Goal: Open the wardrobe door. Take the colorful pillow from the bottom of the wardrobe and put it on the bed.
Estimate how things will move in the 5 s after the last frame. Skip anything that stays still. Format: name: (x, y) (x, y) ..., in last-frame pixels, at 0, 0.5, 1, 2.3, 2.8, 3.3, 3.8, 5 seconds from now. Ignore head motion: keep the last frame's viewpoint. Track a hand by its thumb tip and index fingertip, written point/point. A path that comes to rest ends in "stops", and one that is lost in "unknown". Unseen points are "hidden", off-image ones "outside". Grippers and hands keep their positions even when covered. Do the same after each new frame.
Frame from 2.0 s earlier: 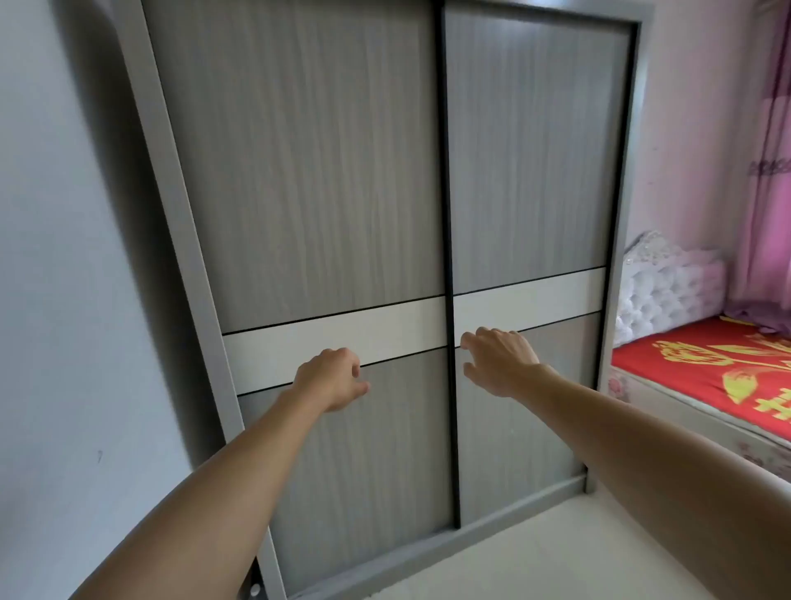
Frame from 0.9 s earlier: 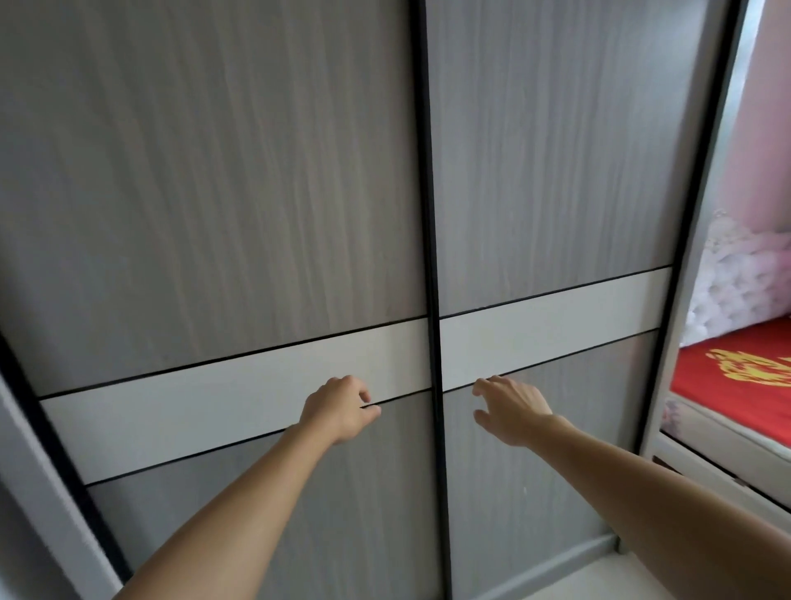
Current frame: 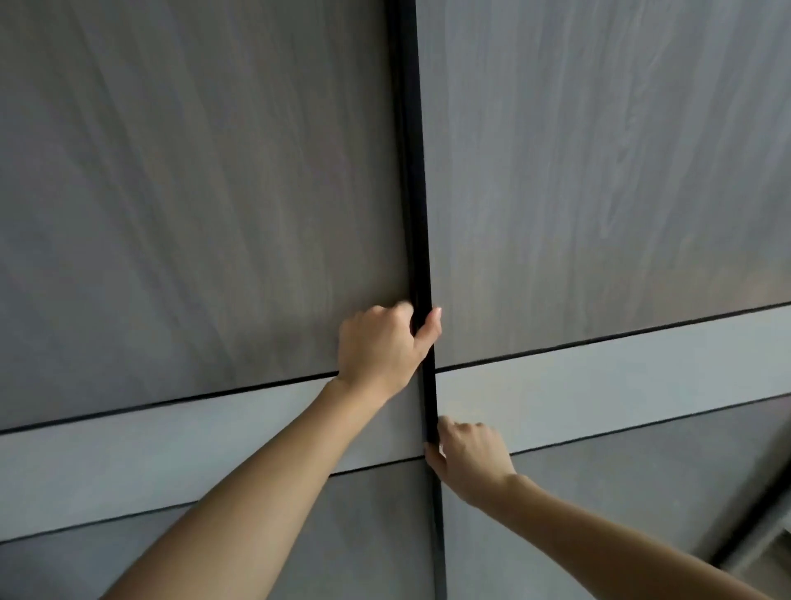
gray sliding wardrobe door: (637, 309) (522, 327) (384, 345) (143, 372) (223, 366) stops
colorful patterned pillow: hidden hidden hidden hidden hidden (557, 527) (557, 527) (527, 496)
left hand: (433, 310)/(395, 338) (332, 330)/(295, 367) (132, 361)/(107, 401) outside outside (394, 596)/(380, 595) outside (505, 553)/(500, 518)
right hand: (430, 438)/(445, 441) (357, 470)/(369, 463) (229, 501)/(229, 479) (74, 497)/(5, 465) (126, 555)/(107, 536) outside outside (586, 546)/(577, 509)

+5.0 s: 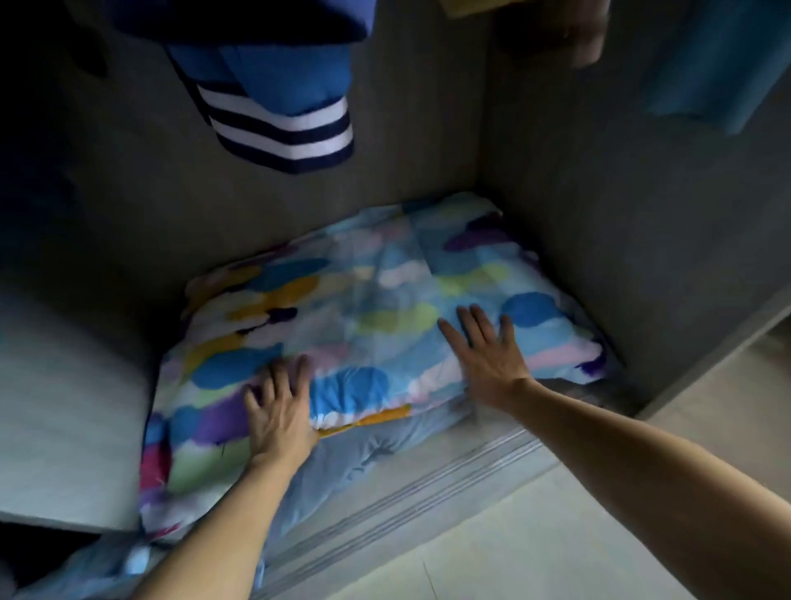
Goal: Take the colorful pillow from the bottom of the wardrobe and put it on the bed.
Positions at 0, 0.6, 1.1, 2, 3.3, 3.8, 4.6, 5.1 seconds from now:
colorful patterned pillow: (365, 322) (378, 336) (628, 380) hidden hidden hidden outside outside
left hand: (308, 430)/(296, 369) (269, 457)/(247, 405) unknown
right hand: (466, 378)/(447, 318) (478, 328)/(468, 277) unknown

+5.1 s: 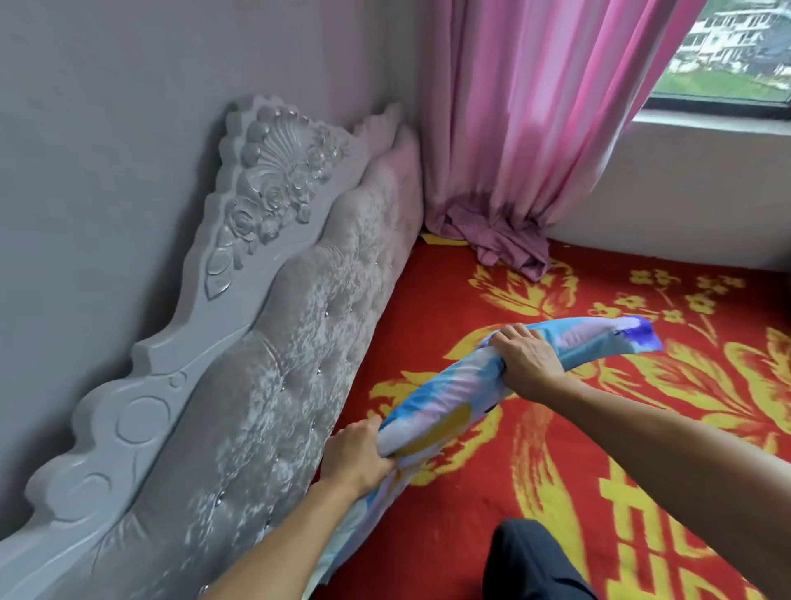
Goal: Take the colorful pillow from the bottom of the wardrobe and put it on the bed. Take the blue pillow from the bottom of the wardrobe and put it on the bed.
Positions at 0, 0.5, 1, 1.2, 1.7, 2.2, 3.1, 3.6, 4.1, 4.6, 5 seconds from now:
colorful patterned pillow: (451, 402) (429, 309) (456, 390) (456, 396) (457, 371) (455, 303) (459, 295) stops
left hand: (397, 459)/(381, 440) (409, 348)/(389, 340) (491, 401)/(473, 384) (427, 395)/(414, 377) (409, 343)/(394, 359) (420, 261)/(407, 265) (400, 379)/(393, 378) (348, 473)/(345, 462) outside outside unknown
right hand: (506, 366)/(497, 350) (466, 277)/(460, 271) (529, 361)/(526, 348) (516, 377)/(524, 381) (511, 353)/(518, 360) (503, 269)/(518, 267) (474, 365)/(478, 356) (451, 430)/(456, 425) (462, 528)/(465, 514) outside outside

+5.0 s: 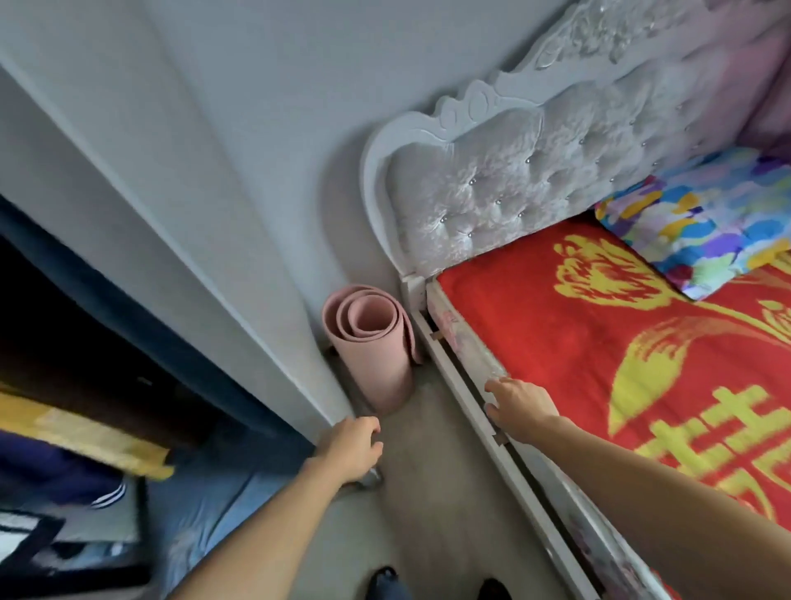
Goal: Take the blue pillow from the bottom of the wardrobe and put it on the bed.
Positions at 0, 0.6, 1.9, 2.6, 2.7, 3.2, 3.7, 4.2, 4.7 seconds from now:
blue pillow: (229, 501) (229, 501) (251, 463) (209, 528) (192, 558) outside outside outside (602, 425)
left hand: (378, 439)/(377, 429) outside (218, 541)/(208, 513) (149, 593)/(143, 575) outside/(124, 599) outside outside (383, 553)/(406, 531) (495, 387)/(511, 373)
right hand: (490, 399)/(488, 388) (256, 538)/(267, 519) (290, 480)/(283, 464) (249, 511)/(248, 496) (239, 526)/(241, 513) outside outside outside (720, 450)/(727, 431)

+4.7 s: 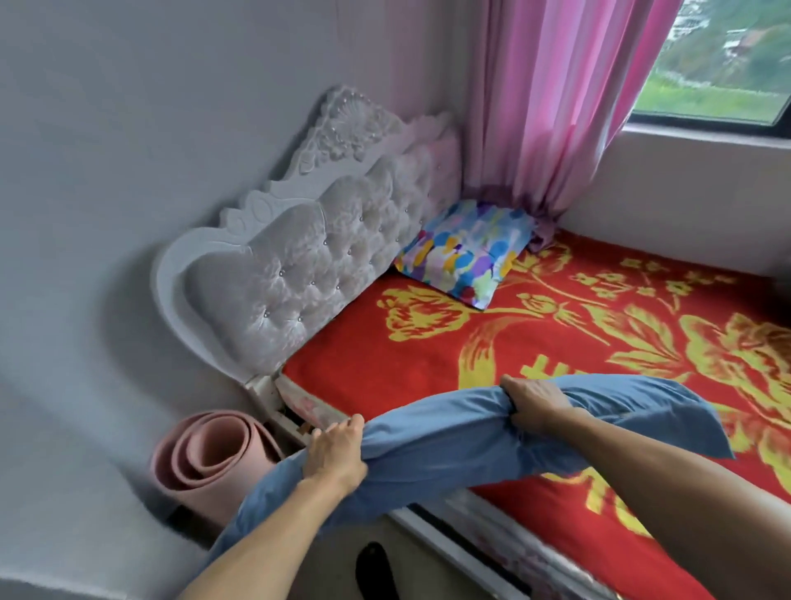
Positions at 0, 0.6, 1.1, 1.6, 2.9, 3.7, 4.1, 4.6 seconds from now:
blue pillow: (445, 439) (421, 344) (380, 317) (389, 312) (393, 355) (387, 358) (396, 344) (396, 344)
left hand: (351, 454)/(360, 433) (328, 298)/(339, 289) (297, 303)/(298, 291) (356, 329)/(345, 318) (357, 303)/(340, 306) (347, 338)/(340, 334) (330, 364)/(328, 367) (316, 389)/(314, 392)
right hand: (518, 416)/(514, 400) (450, 306)/(451, 289) (393, 261)/(389, 252) (405, 262)/(401, 259) (430, 315)/(450, 325) (402, 323)/(412, 313) (396, 356)/(404, 359) (384, 349)/(391, 350)

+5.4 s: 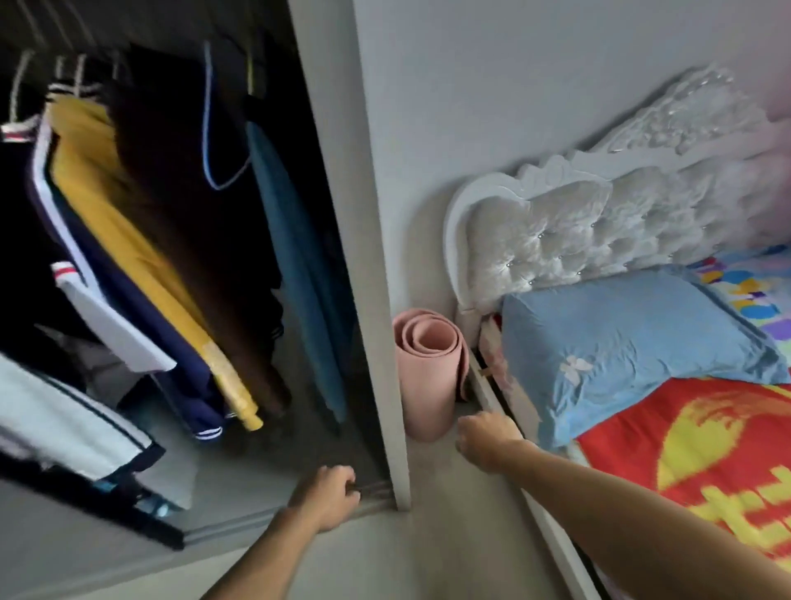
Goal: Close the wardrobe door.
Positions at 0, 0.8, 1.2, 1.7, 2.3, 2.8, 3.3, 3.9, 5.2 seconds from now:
gray sliding wardrobe door: (62, 544) (62, 544) (62, 544) outside outside outside outside (129, 274) (227, 247)
left hand: (359, 492)/(354, 485) outside outside outside outside outside outside outside (137, 293)/(160, 274)
right hand: (458, 439)/(466, 438) outside outside outside outside outside outside (84, 276)/(94, 235) (287, 263)/(310, 218)

